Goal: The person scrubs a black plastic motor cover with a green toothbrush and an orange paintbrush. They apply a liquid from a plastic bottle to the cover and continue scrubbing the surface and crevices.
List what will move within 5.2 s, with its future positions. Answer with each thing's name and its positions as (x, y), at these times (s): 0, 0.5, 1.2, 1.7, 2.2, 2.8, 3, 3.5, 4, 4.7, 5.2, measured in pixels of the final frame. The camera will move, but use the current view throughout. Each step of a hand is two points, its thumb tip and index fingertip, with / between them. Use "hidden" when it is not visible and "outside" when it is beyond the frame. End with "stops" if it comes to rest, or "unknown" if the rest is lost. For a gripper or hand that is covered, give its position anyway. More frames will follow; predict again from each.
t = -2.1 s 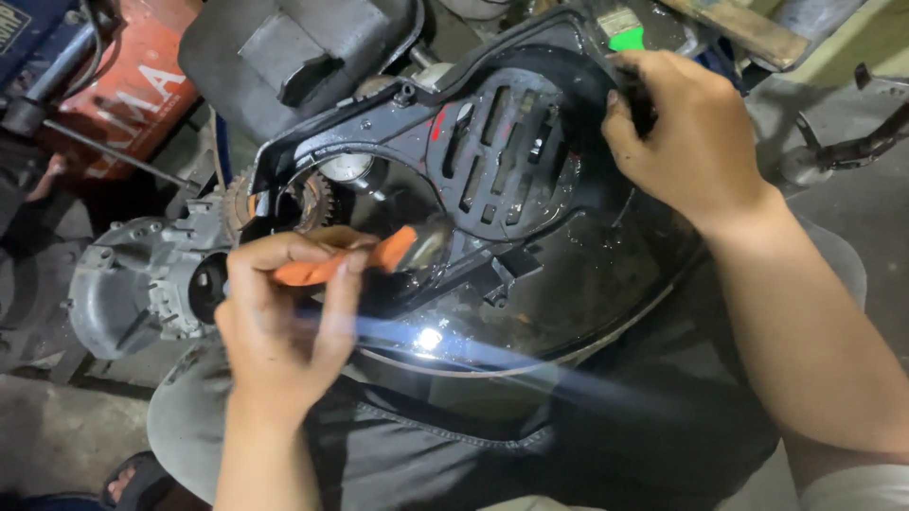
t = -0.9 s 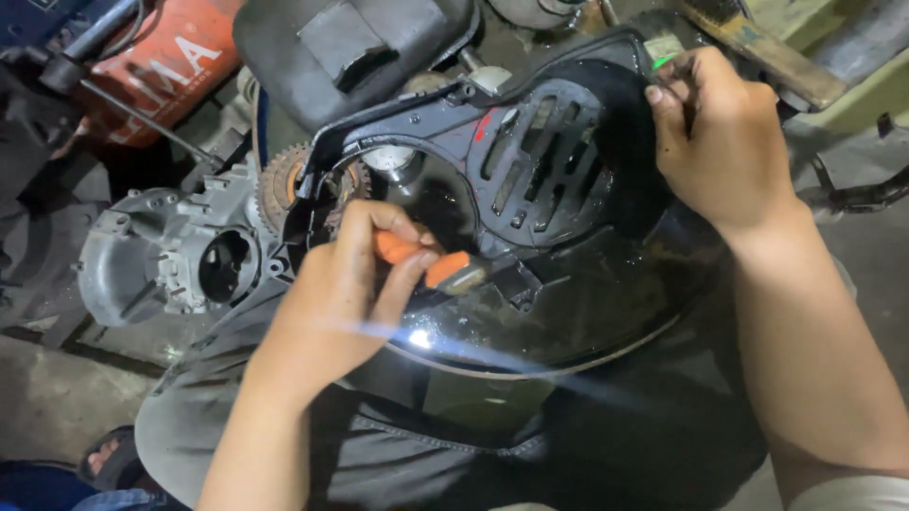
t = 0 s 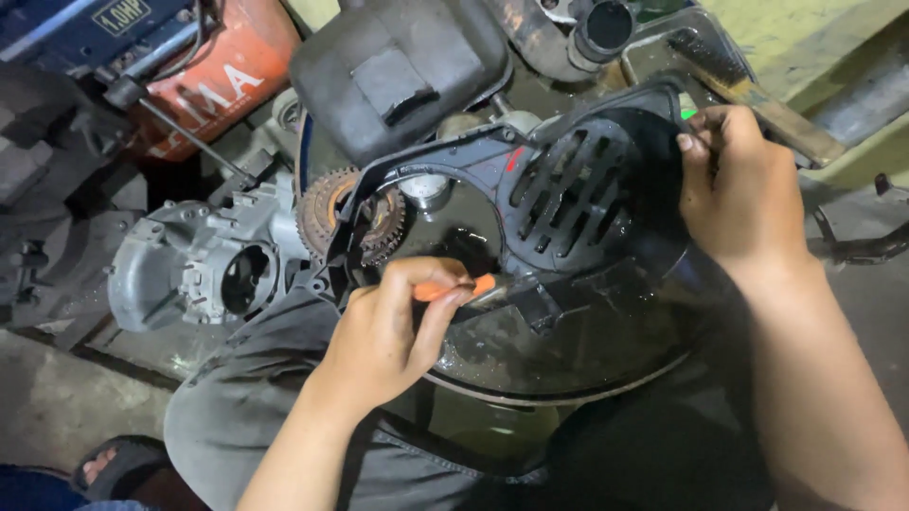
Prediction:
black plastic motor cover: (514, 206) (543, 215) (562, 204) (557, 202) stops
orange paintbrush: (463, 290) (522, 327) (501, 272) (445, 230) (456, 232) (438, 232) (435, 226) (437, 224) (445, 223) stops
left hand: (465, 297)/(442, 278) (518, 368)/(519, 344) (519, 327)/(514, 346) (466, 283)/(476, 290) (473, 280)/(483, 295) (471, 285)/(476, 300) (462, 281)/(466, 290) (464, 274)/(470, 285) (489, 273)/(502, 277) (483, 279)/(489, 286) (477, 267)/(487, 286)
right hand: (693, 142)/(700, 124) (736, 167)/(735, 136) (763, 181)/(759, 164) (748, 190)/(760, 177) (730, 186)/(768, 190) (695, 155)/(685, 134) (698, 161)/(685, 133) (697, 159)/(676, 131) stops

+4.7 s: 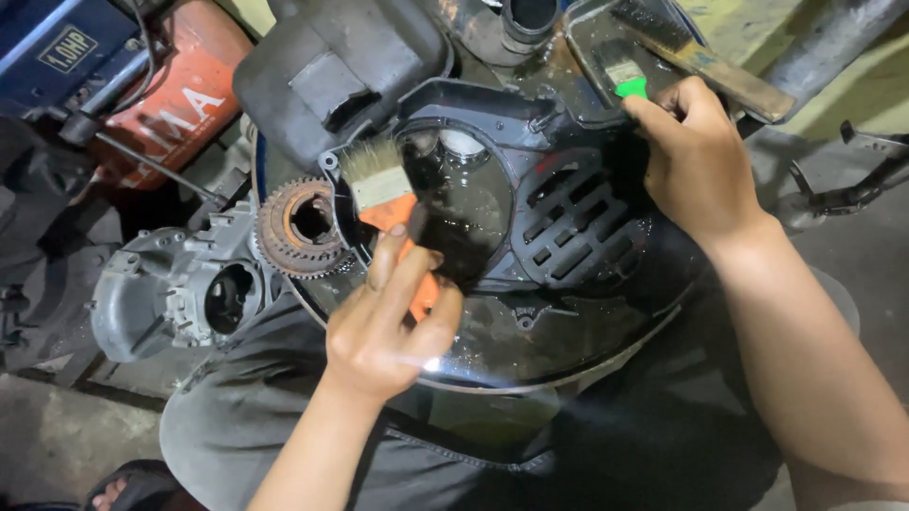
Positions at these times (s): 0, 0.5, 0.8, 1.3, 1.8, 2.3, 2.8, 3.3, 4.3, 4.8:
orange paintbrush: (395, 227) (403, 230) (427, 238) (387, 233) (509, 256) (534, 225) (481, 179) (471, 165) (535, 195) (526, 184)
left hand: (442, 278)/(446, 284) (437, 266)/(445, 285) (460, 281)/(462, 302) (302, 253)/(286, 242) (494, 283)/(487, 257) (518, 283)/(533, 269) (461, 199)/(445, 183) (467, 201)/(451, 170) (522, 238)/(511, 202) (510, 223)/(505, 189)

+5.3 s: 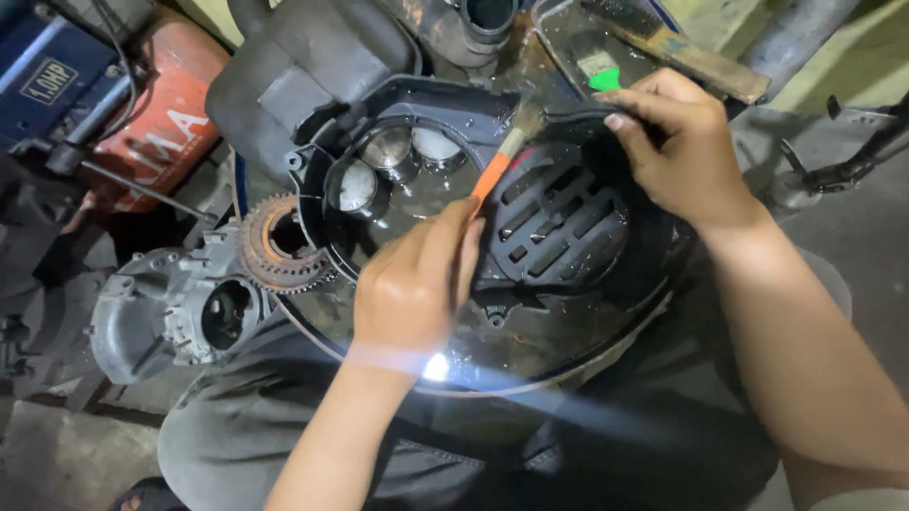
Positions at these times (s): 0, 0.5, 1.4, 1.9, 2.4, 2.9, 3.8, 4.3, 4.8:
orange paintbrush: (487, 182) (481, 186) (489, 166) (476, 149) (349, 150) (261, 188) (358, 236) (359, 233) (377, 237)
left hand: (469, 219)/(459, 199) (484, 216)/(470, 222) (507, 219)/(505, 212) (472, 186)/(455, 190) (345, 171)/(332, 176) (224, 197)/(175, 211) (413, 305)/(418, 311) (414, 288)/(417, 296) (436, 284)/(441, 297)
right hand: (616, 122)/(601, 101) (653, 138)/(641, 106) (667, 123)/(644, 110) (630, 137)/(630, 109) (626, 135)/(632, 102) (605, 126)/(605, 98) stops

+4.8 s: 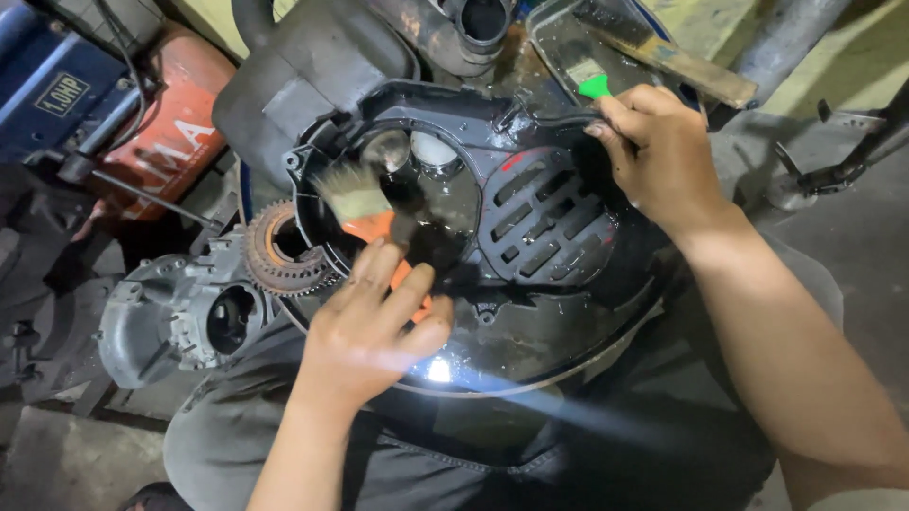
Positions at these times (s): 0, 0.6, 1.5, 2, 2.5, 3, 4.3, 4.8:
orange paintbrush: (375, 241) (382, 258) (381, 276) (342, 273) (391, 315) (383, 316) (358, 246) (352, 246)
left hand: (433, 287)/(436, 298) (444, 303)/(449, 308) (440, 298)/(462, 288) (340, 289)/(328, 294) (405, 352)/(385, 374) (397, 372)/(388, 345) (430, 268)/(438, 261) (418, 272)/(426, 271)

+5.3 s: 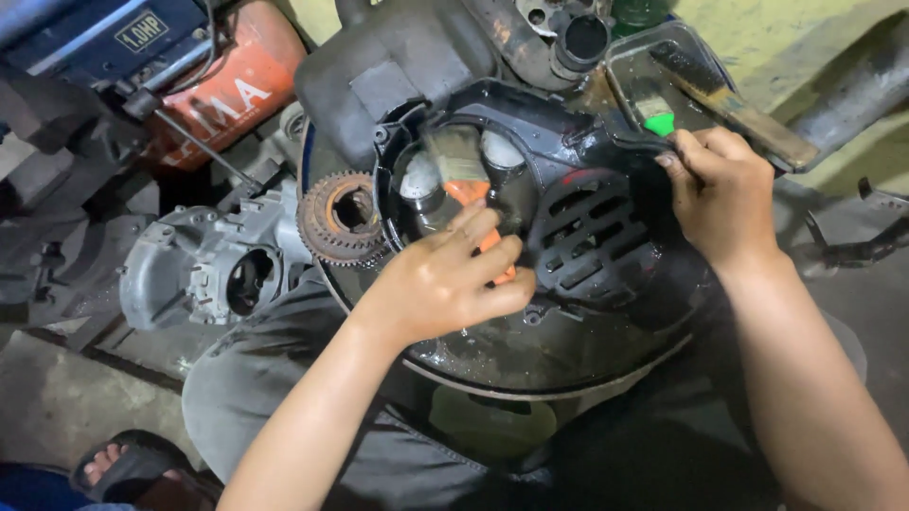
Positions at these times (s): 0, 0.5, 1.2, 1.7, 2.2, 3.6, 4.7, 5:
orange paintbrush: (472, 206) (460, 188) (464, 188) (458, 194) (476, 188) (458, 209) (463, 268) (512, 254)
left hand: (514, 254)/(512, 268) (493, 246)/(501, 246) (503, 233)/(506, 254) (515, 233)/(522, 249) (528, 215)/(530, 235) (518, 230)/(539, 230) (514, 292)/(546, 260) (512, 258)/(521, 243)

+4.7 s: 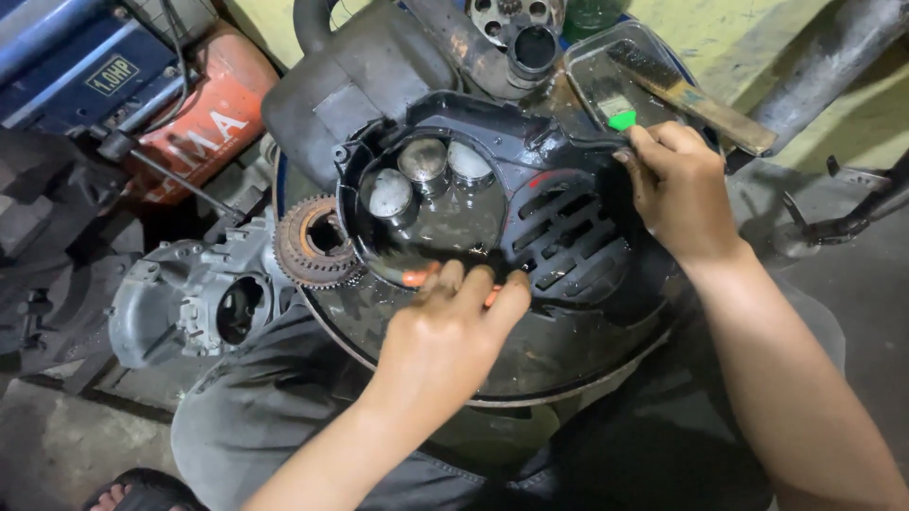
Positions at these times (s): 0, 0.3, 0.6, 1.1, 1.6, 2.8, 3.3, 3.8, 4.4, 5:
orange paintbrush: (430, 282) (472, 265) (467, 250) (477, 238) (470, 241) (488, 199) (480, 192) (439, 172) (454, 181) (512, 218)
left hand: (484, 302)/(510, 268) (473, 269)/(479, 255) (467, 242)/(453, 225) (477, 224)/(472, 217) (461, 237)/(458, 214) (509, 239)/(515, 250) (496, 239)/(503, 251) (466, 215)/(464, 231) (480, 213)/(480, 233) (534, 252)/(521, 274)

